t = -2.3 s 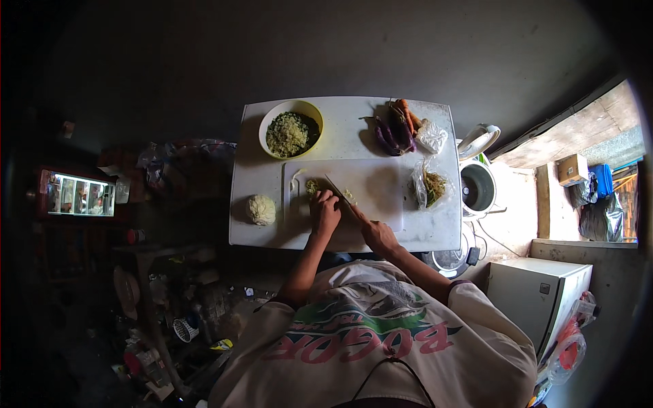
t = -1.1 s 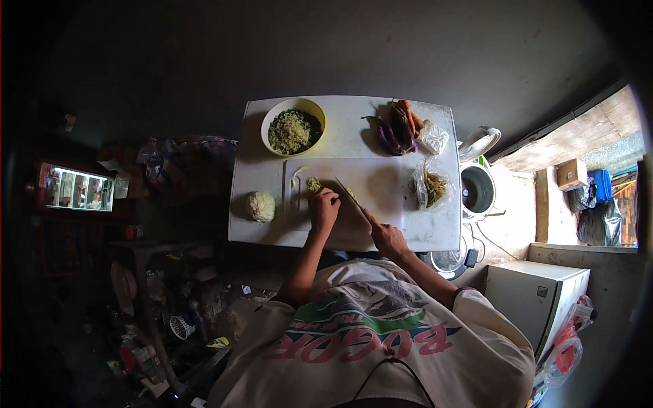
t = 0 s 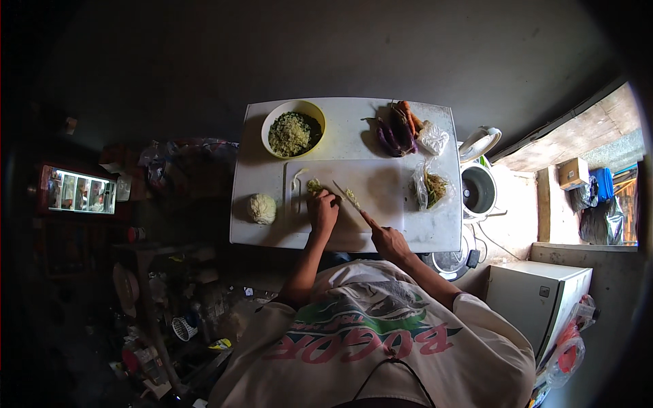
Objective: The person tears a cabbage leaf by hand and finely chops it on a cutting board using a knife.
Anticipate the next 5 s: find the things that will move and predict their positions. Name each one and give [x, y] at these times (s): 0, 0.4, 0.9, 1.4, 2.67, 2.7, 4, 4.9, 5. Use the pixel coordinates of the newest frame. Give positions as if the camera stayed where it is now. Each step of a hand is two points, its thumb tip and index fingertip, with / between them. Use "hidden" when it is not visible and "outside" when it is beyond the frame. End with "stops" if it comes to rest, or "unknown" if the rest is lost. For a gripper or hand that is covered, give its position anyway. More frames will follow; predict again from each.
small cabbage leaf piece: [344, 197] [347, 197] [346, 196] [349, 197] [348, 196] [349, 197] [356, 191] stops
left hand: [337, 203]/[335, 199] [338, 203]/[335, 198] [337, 203]/[335, 198] [337, 203]/[334, 199] [336, 205]/[334, 201] [335, 205]/[334, 201] [336, 205]/[335, 201] [322, 197]/[310, 182] [323, 197]/[314, 178]
right hand: [377, 236]/[366, 211] [370, 234]/[360, 210] [376, 235]/[365, 210] [367, 231]/[358, 207] [373, 236]/[362, 211] [373, 237]/[362, 212] [366, 241]/[361, 215] [368, 229]/[364, 205] [365, 228]/[362, 204]

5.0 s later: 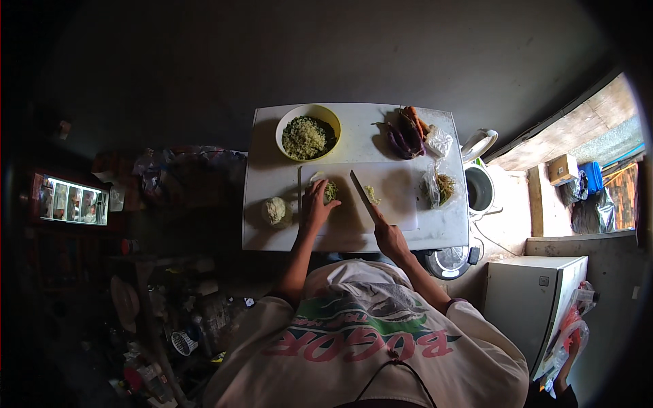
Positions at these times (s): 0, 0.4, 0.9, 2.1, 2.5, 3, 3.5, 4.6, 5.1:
kitchen knife: [364, 195] [356, 194] [359, 193] [372, 200] [370, 202] [369, 205] [375, 203] stops
clump of cabbage leaf strips: [330, 191] [336, 194] [339, 194] [336, 199] [341, 199] [340, 198] [346, 195] [357, 197] [359, 198]
left hand: [337, 200]/[328, 182] [340, 201]/[340, 187] [341, 198]/[340, 190] [331, 200]/[330, 194] [341, 201]/[339, 193] [344, 204]/[339, 194] [345, 197]/[345, 195] [357, 202]/[355, 195] [359, 200]/[359, 196]
right hand: [380, 228]/[376, 205] [376, 228]/[370, 204] [377, 225]/[373, 200] [392, 232]/[387, 209] [393, 234]/[386, 211] [393, 236]/[386, 213] [397, 234]/[391, 211] [397, 240]/[389, 216] [397, 239]/[391, 215]

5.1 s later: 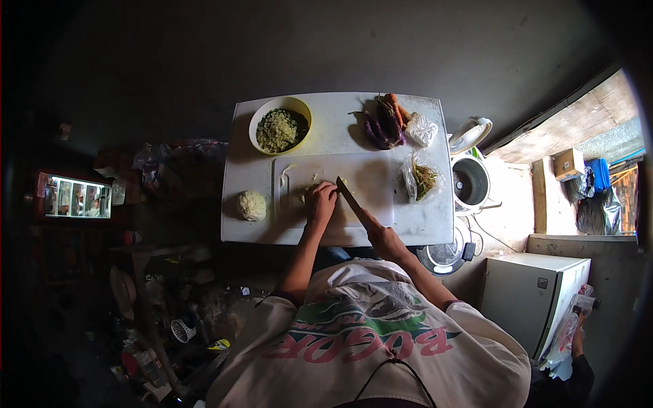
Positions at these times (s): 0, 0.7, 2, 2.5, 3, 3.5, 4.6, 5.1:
kitchen knife: [351, 200] [352, 202] [341, 194] [342, 197] [343, 199] [336, 190] [333, 192] [332, 194]
left hand: [336, 192]/[337, 188] [333, 192]/[334, 189] [330, 195]/[330, 188] [332, 196]/[330, 190] [332, 197]/[331, 191] [326, 197]/[327, 192] stops
right hand: [373, 234]/[366, 209] [376, 237]/[367, 211] [363, 224]/[352, 199] [363, 228]/[354, 203] [362, 227]/[351, 201] [356, 222]/[349, 197] stops

